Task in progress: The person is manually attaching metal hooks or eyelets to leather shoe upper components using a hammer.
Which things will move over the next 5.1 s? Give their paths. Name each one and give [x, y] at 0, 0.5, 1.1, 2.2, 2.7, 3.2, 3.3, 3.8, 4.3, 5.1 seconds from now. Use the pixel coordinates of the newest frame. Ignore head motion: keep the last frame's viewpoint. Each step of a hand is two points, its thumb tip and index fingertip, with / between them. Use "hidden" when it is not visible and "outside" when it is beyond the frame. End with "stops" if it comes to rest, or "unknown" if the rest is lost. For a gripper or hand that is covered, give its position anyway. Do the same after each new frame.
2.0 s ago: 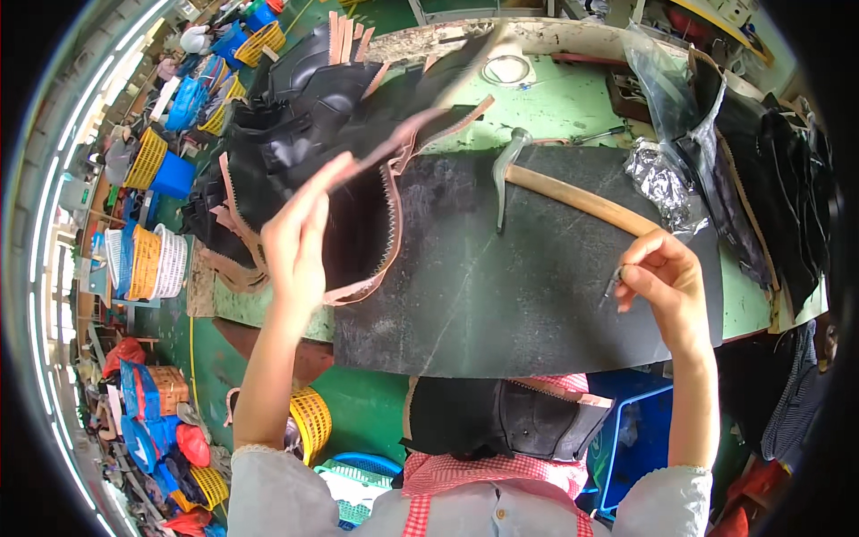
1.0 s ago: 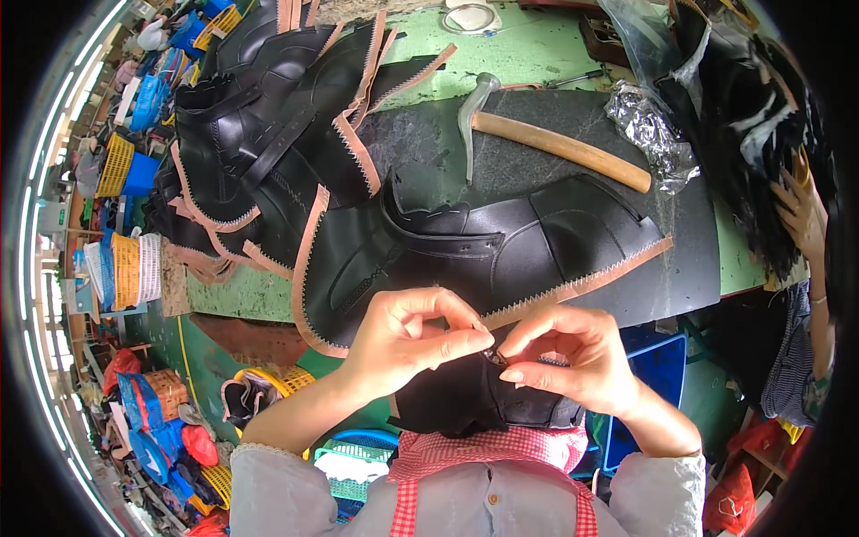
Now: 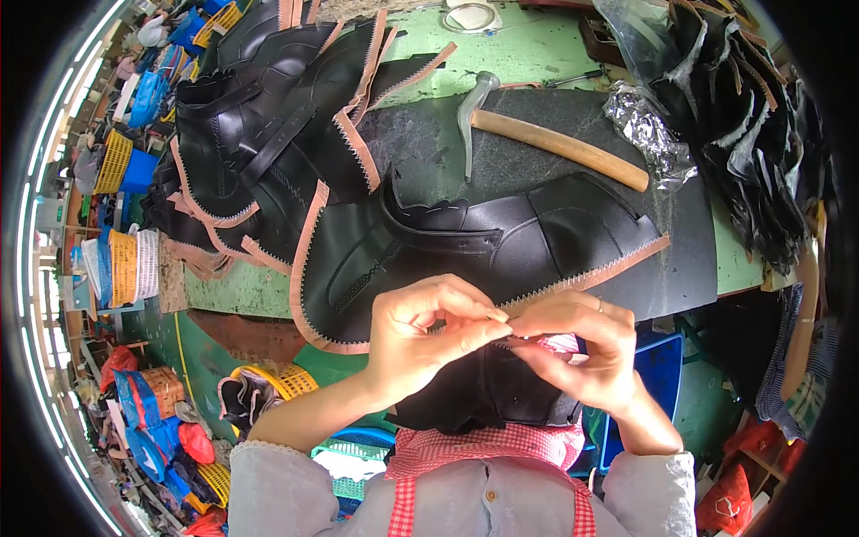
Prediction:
black leather shoe upper with tan trim: [467, 255] [467, 255] [467, 255] [467, 255] [471, 275] [481, 300] [481, 301] [491, 294] [503, 286] [509, 279]
small metal buckle: [509, 336] [515, 354] [522, 349] [514, 358] [505, 316] [504, 310] [506, 311] [509, 305] [518, 311] [518, 302]
left hand: [495, 334]/[494, 322] [500, 373]/[497, 363] [494, 352]/[503, 331] [499, 345]/[511, 339] [443, 250]/[444, 203] [455, 298]/[452, 272] [453, 303]/[451, 276] [462, 326]/[462, 282] [479, 319]/[464, 286] [470, 310]/[474, 288]
right hand: [516, 352]/[522, 331] [537, 373]/[521, 369] [552, 385]/[540, 373] [527, 368]/[540, 347] [518, 321]/[513, 311] [501, 319]/[515, 298] [503, 320]/[523, 300] [509, 311]/[534, 295] [514, 324]/[525, 304] [514, 314]/[528, 302]

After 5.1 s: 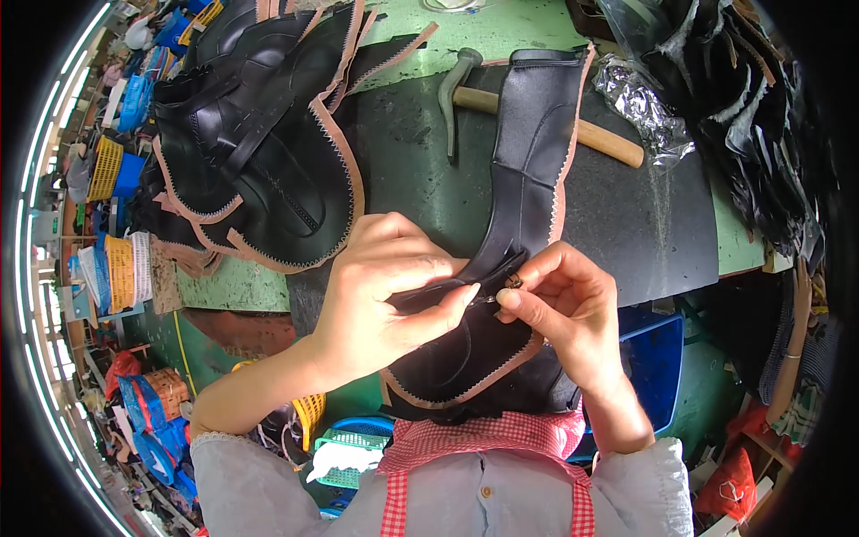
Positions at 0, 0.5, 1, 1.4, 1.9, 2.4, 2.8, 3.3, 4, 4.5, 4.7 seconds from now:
wooden-handled hammer: [494, 103] [494, 103] [494, 103] [494, 103] [494, 103] [494, 103] [569, 81] [542, 249] [530, 350] [523, 332] [560, 275]
black leather shoe upper with tan trim: [497, 262] [493, 261] [495, 301] [499, 328] [497, 310] [454, 245] [448, 248] [440, 240] stops
small metal buckle: [507, 286] [510, 276] [495, 324] hidden hidden hidden hidden hidden hidden hidden hidden
left hand: [457, 296]/[460, 273] [471, 304]/[454, 268] [464, 331]/[468, 300] [469, 340]/[471, 309] [477, 307]/[481, 279] [437, 293]/[459, 263] [443, 316]/[465, 294] [455, 316]/[469, 298] stops
right hand: [503, 300]/[518, 286] [503, 289]/[518, 277] [512, 328]/[514, 242] [510, 343]/[523, 299] [522, 305]/[541, 282] [523, 135]/[525, 99] [550, 88]/[560, 99] [545, 286]/[526, 256] [546, 355]/[546, 351] [538, 331]/[546, 327] [551, 298]/[556, 289]

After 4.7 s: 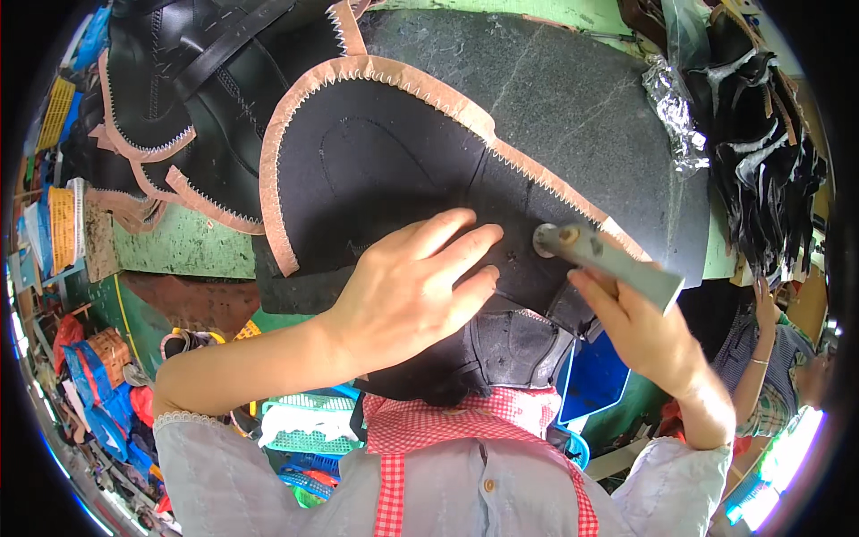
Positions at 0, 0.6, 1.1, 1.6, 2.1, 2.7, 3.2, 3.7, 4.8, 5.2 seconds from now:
wooden-handled hammer: [607, 268] [607, 279] [589, 266] [561, 291] [533, 326] [598, 122] [524, 67] [538, 79] [502, 11] [502, 11]
black leather shoe upper with tan trim: [456, 199] [457, 198] [446, 201] [449, 201] [453, 190] [457, 204] [475, 337] [464, 340] stops
clear plastic bag of buckles: [675, 114] [675, 114] [675, 114] [675, 114] [675, 114] [675, 114] [675, 114] [675, 114] [674, 111] [700, 118]
left hand: [468, 289]/[490, 274] [471, 306]/[484, 291] [454, 300]/[484, 281] [456, 295]/[472, 269] [453, 302]/[452, 291] [440, 291]/[465, 277] [454, 393]/[466, 378] [543, 99]/[581, 76] [603, 131]/[630, 100] [576, 128]/[614, 81]
right hand: [579, 286]/[585, 277] [577, 289]/[579, 274] [558, 290]/[551, 262] [531, 307]/[531, 284] [528, 323]/[544, 322] [566, 132]/[569, 121] [566, 66]/[567, 49] [656, 178]/[670, 157] [685, 141]/[685, 130] [698, 124]/[700, 111]

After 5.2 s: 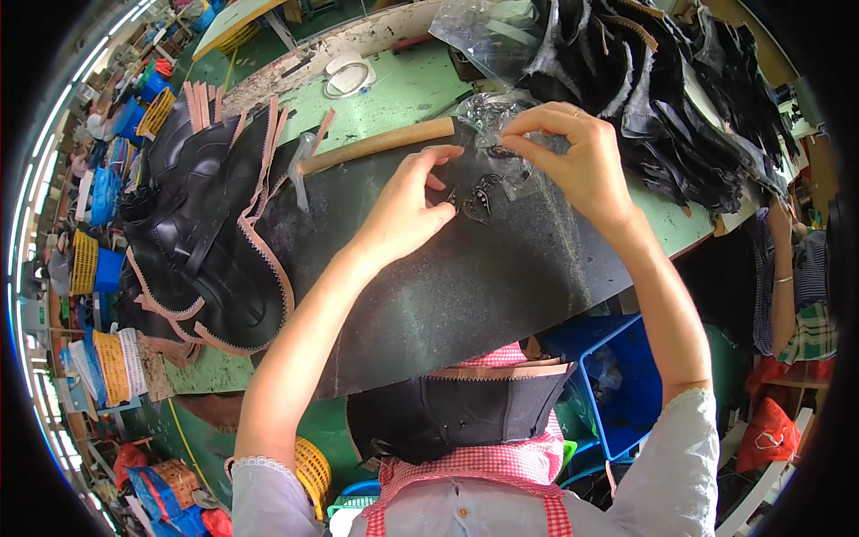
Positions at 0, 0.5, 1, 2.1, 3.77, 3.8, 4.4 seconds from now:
black leather shoe upper with tan trim: [228, 235] [228, 235] [228, 235] [233, 248] [295, 277] stops
small metal buckle: [479, 204] [479, 204] [479, 204] [479, 204] [405, 259] [401, 256] [410, 254]
small metal buckle: [498, 152] [485, 152] [451, 204] stops
left hand: [442, 210]/[456, 151] [483, 183]/[473, 162] [415, 190]/[412, 152] [214, 242]/[198, 212] [380, 267]/[363, 280] [378, 263]/[362, 277] [382, 258]/[365, 277]
right hand: [516, 139]/[513, 125] [495, 134]/[495, 127] [498, 142]/[502, 137] [560, 280]/[551, 272] [406, 273]/[406, 265] [402, 278]/[402, 270] [411, 258]/[412, 249]

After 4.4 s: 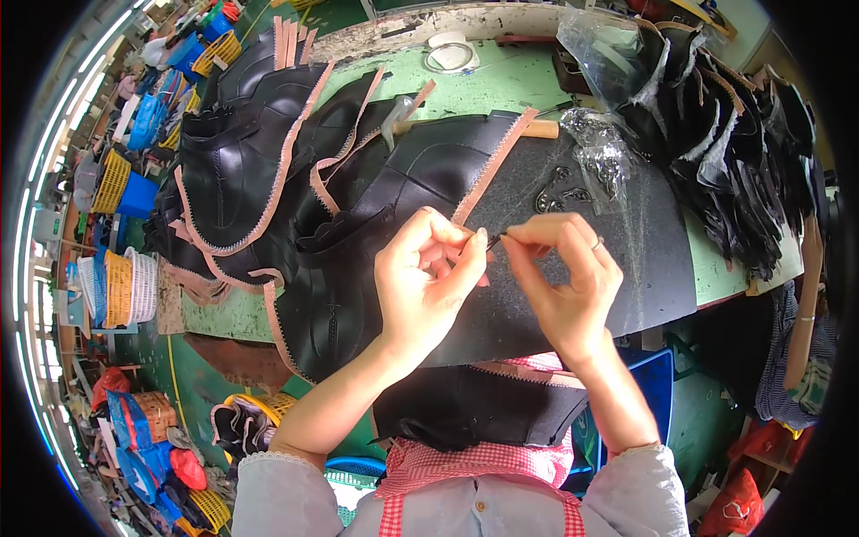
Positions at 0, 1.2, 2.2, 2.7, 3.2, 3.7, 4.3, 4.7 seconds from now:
black leather shoe upper with tan trim: [373, 231] [373, 231] [373, 231] [373, 231] [373, 231] [373, 231] [385, 256] [386, 273]
small metal buckle: [494, 240] [486, 261] [480, 247] [506, 287] [486, 322] [452, 299] [426, 296] [430, 291]
left hand: [484, 236]/[463, 251] [490, 241]/[472, 256] [475, 244]/[457, 261] [481, 285]/[475, 275] [466, 328]/[463, 333] [418, 290]/[410, 281] [364, 275]/[358, 256] [367, 301]/[361, 276]
right hand: [510, 243]/[519, 234] [499, 277]/[515, 272] [488, 257]/[504, 241] [507, 301]/[513, 286] [492, 339]/[489, 323] [455, 308]/[454, 299] [420, 297]/[413, 265] [413, 303]/[418, 275]

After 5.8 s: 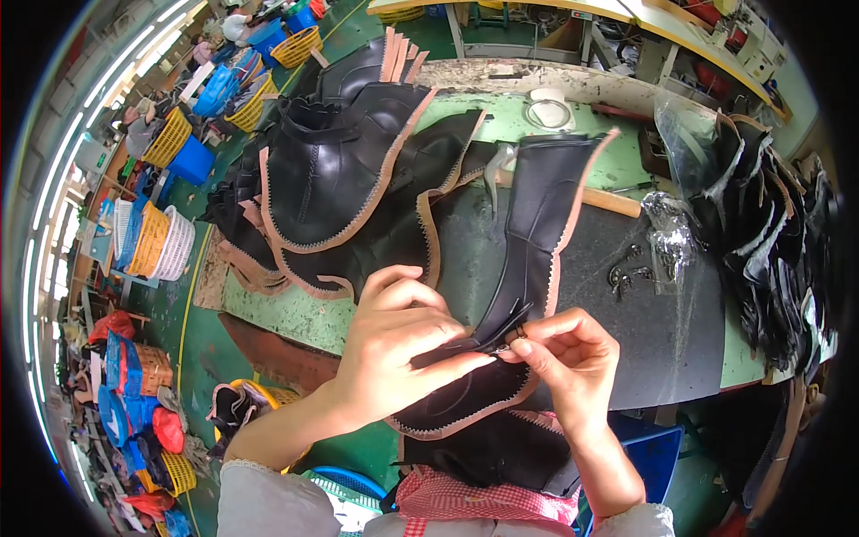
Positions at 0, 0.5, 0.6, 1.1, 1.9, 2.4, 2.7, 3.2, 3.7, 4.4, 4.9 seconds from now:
black leather shoe upper with tan trim: [499, 322] [503, 334] [502, 335] [504, 338] [513, 307] [512, 294] [515, 298] [521, 314] [511, 319] [478, 340] [483, 351]
small metal buckle: [511, 342] [521, 344] [517, 345] [508, 360] [520, 340] [519, 330] [521, 326] hidden hidden [488, 327] hidden
left hand: [474, 363]/[459, 337] [492, 352]/[491, 337] [493, 346]/[497, 333] [502, 342]/[493, 345] [501, 334]/[496, 332] [501, 329]/[485, 327] [499, 328]/[482, 322] [513, 348]/[496, 316] [484, 325]/[482, 296] [462, 321]/[463, 309] [463, 340]/[460, 327]
right hand: [518, 347]/[527, 330] [523, 349]/[529, 333] [517, 353]/[525, 337] [507, 368]/[517, 352] [519, 349]/[530, 336] [517, 340]/[530, 329] [519, 339]/[533, 324] [532, 334]/[556, 263] [509, 332]/[517, 296] [506, 334]/[513, 314] [505, 361]/[504, 338]

